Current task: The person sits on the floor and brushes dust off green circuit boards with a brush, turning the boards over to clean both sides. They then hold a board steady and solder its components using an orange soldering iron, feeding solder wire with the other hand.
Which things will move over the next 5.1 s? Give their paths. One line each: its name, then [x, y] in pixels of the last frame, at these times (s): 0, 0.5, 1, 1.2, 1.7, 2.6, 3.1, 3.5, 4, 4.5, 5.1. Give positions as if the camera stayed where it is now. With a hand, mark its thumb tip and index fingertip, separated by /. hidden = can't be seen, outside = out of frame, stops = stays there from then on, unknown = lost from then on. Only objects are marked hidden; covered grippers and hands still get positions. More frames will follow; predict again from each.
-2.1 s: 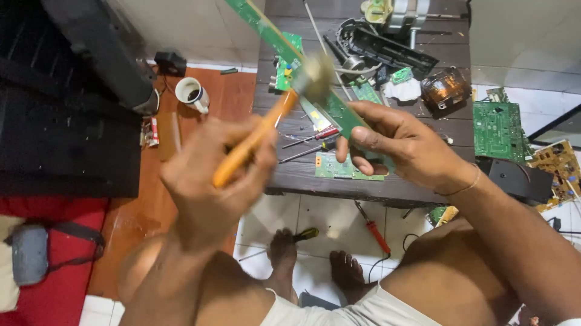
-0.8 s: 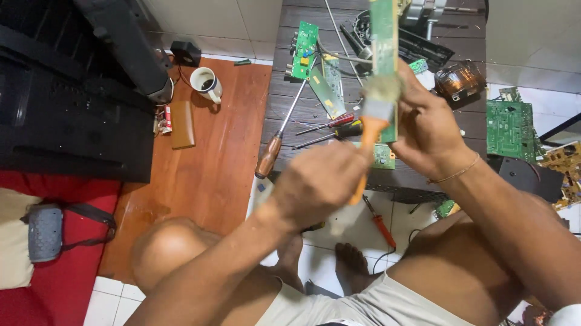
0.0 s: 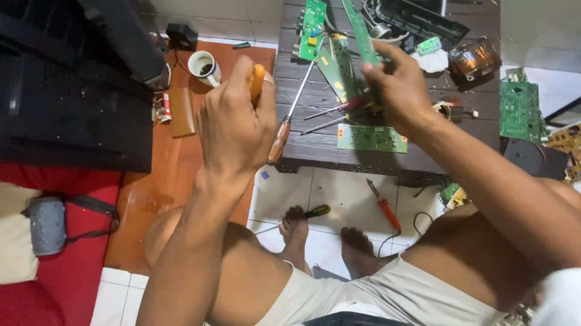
orange-handled brush: [257, 81] [291, 95] [299, 95] [300, 106] [312, 118] [311, 89] [310, 83] [338, 78] [378, 105] [326, 64] [316, 68]
long narrow green circuit board: [359, 32] [306, 29] [325, 52] [321, 48] [333, 38] stops
short green circuit board with gold patches: [343, 60] [343, 60] [343, 60] [343, 60] [343, 66] [343, 76] [381, 69] [406, 64] [405, 68] [428, 77] [446, 65]
left hand: [265, 81]/[259, 88] [288, 104]/[282, 102] [298, 107]/[287, 102] [294, 121]/[282, 106] [303, 131]/[295, 123] [311, 99]/[299, 94] [316, 89]/[295, 87] [350, 74]/[340, 84] [398, 96]/[401, 67] [361, 56]/[352, 66] [349, 63]/[354, 60]
right hand: [367, 68]/[366, 42] [316, 59]/[319, 38] [328, 78]/[325, 76] [317, 75]/[316, 77] [326, 58]/[327, 49] [355, 99]/[365, 76] [396, 81]/[385, 81] [415, 107]/[403, 75] [404, 117]/[391, 92] [417, 101]/[410, 90] [446, 93]/[448, 74]

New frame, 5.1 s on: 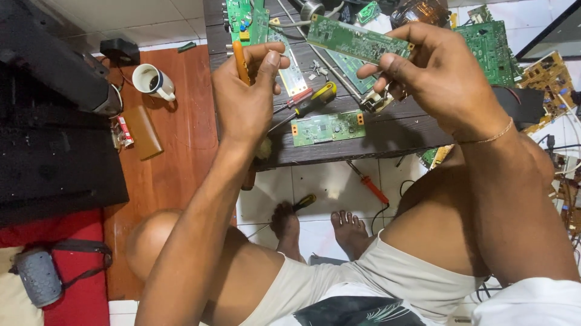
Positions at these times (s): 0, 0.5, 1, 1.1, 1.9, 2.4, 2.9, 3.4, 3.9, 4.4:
orange-handled brush: [242, 71] [280, 77] [274, 85] stops
short green circuit board with gold patches: [359, 43] [348, 46] [340, 65] [335, 75] [336, 66] [336, 68] [328, 75] [324, 76] [325, 81] [330, 79]
left hand: [276, 56]/[282, 51] [283, 89]/[270, 55] [262, 40]/[259, 18] [311, 67]/[296, 32] [314, 77]/[315, 68] [307, 70]/[303, 72] [294, 72]/[297, 79] [275, 65]/[276, 70] [290, 73]/[286, 55] [308, 92]/[308, 82]
right hand: [383, 62]/[382, 41] [376, 69]/[371, 51] [366, 79]/[362, 70] [358, 84]/[353, 74] [348, 68]/[336, 62] [341, 68]/[338, 65] [330, 72]/[332, 72] [337, 66]/[332, 64] [341, 74]/[333, 65] [337, 81]/[334, 75]

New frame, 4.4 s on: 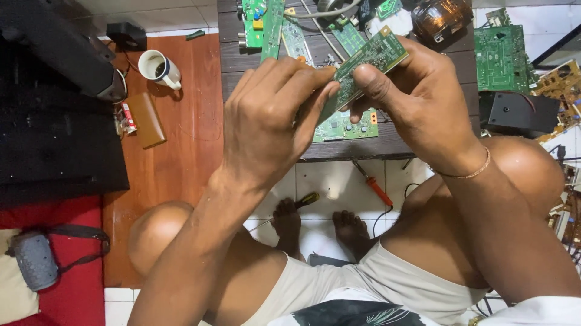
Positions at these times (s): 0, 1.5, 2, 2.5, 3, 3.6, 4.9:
orange-handled brush: [293, 75] [293, 75] [278, 55] [272, 43] [259, 26] [247, 12] [287, 67]
short green circuit board with gold patches: [358, 72] [408, 52] [374, 68] [344, 83] [341, 83] [342, 72] [354, 49]
left hand: [330, 86]/[331, 75] [263, 74]/[255, 57] [271, 63]/[261, 71] [293, 47]/[282, 35] [283, 33]/[272, 19] [260, 22]/[252, 9] [300, 64]/[289, 62]
right hand: [362, 75]/[357, 68] [411, 50]/[411, 42] [378, 75]/[370, 41] [345, 102]/[336, 67] [342, 101]/[332, 72] [349, 93]/[340, 62] [380, 54]/[353, 27]

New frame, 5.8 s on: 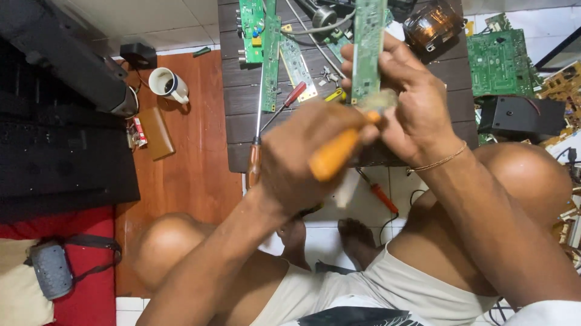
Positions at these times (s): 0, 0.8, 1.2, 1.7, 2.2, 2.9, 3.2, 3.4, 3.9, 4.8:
orange-handled brush: [350, 138] [264, 71] [278, 70] [254, 57] [247, 59] [226, 39] [192, 47] [211, 35] [372, 139] [322, 109]
short green circuit board with gold patches: [368, 50] [352, 54] [341, 64] [341, 70] [343, 71] [330, 82] [331, 82] [336, 77] [359, 53] [358, 51]
left hand: [369, 129]/[364, 125] [292, 71]/[288, 65] [302, 73]/[293, 67] [281, 56]/[269, 50] [278, 69]/[273, 61] [262, 32]/[247, 32] [239, 39]/[224, 23] [253, 35]/[243, 22] [377, 127]/[385, 116] [351, 105]/[344, 93]
right hand: [386, 57]/[367, 31] [360, 62]/[335, 38] [363, 50]/[333, 56] [360, 54]/[333, 64] [360, 55]/[333, 58] [345, 69]/[322, 73] [348, 66]/[326, 73] [354, 65]/[331, 68] [379, 43]/[352, 50] [382, 45]/[347, 32]

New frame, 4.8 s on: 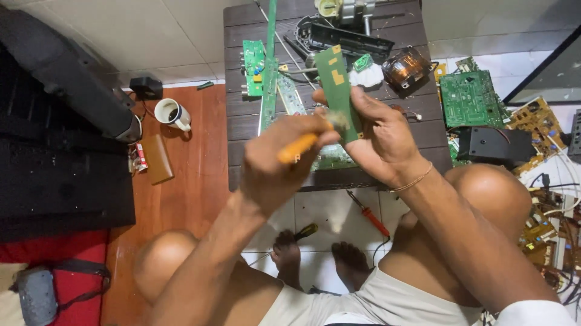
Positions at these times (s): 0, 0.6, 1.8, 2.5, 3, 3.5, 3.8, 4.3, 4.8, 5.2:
orange-handled brush: [309, 140] [242, 121] [280, 130] [269, 130] [248, 139] [278, 138] [220, 112] [275, 127] [220, 68] [242, 66]
short green circuit board with gold patches: [339, 93] [321, 99] [327, 94] [331, 85] [318, 101] [305, 104] [305, 103] [296, 109] [246, 73] [262, 68]
left hand: [332, 137]/[326, 127] [276, 111]/[266, 108] [306, 123]/[295, 120] [298, 123]/[288, 119] [286, 125]/[271, 117] [294, 136]/[289, 113] [220, 92]/[226, 80] [309, 130]/[287, 129] [242, 71]/[235, 75] [258, 78]/[246, 76]
right hand: [358, 90]/[329, 78] [330, 127]/[317, 77] [327, 119]/[325, 109] [335, 116]/[332, 118] [340, 108]/[329, 120] [313, 136]/[310, 119] [314, 133]/[311, 134] [311, 147]/[301, 134] [333, 128]/[335, 104] [358, 116]/[359, 106]

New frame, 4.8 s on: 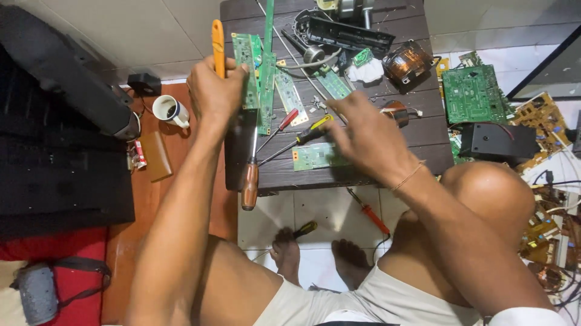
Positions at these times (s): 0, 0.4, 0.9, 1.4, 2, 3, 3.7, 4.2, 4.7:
orange-handled brush: [220, 65] [242, 64] [277, 77] [273, 75] [247, 55] [302, 72] stops
short green circuit board with gold patches: [245, 71] [262, 65] [284, 89] [272, 74] [257, 56] [266, 64] stops
left hand: [242, 68]/[234, 72] [258, 75]/[245, 73] [288, 105]/[266, 84] [277, 95]/[256, 88] [251, 71]/[244, 63] [302, 94]/[287, 87] [306, 93]/[297, 92] [304, 96]/[291, 93] [307, 100]/[287, 92]
right hand: [330, 124]/[332, 101] [355, 112]/[356, 103] [355, 118]/[351, 109] [355, 119]/[352, 111] [355, 119]/[356, 111] [357, 118]/[355, 110] [358, 116]/[359, 108] [358, 117]/[360, 110] [354, 119]/[358, 111]

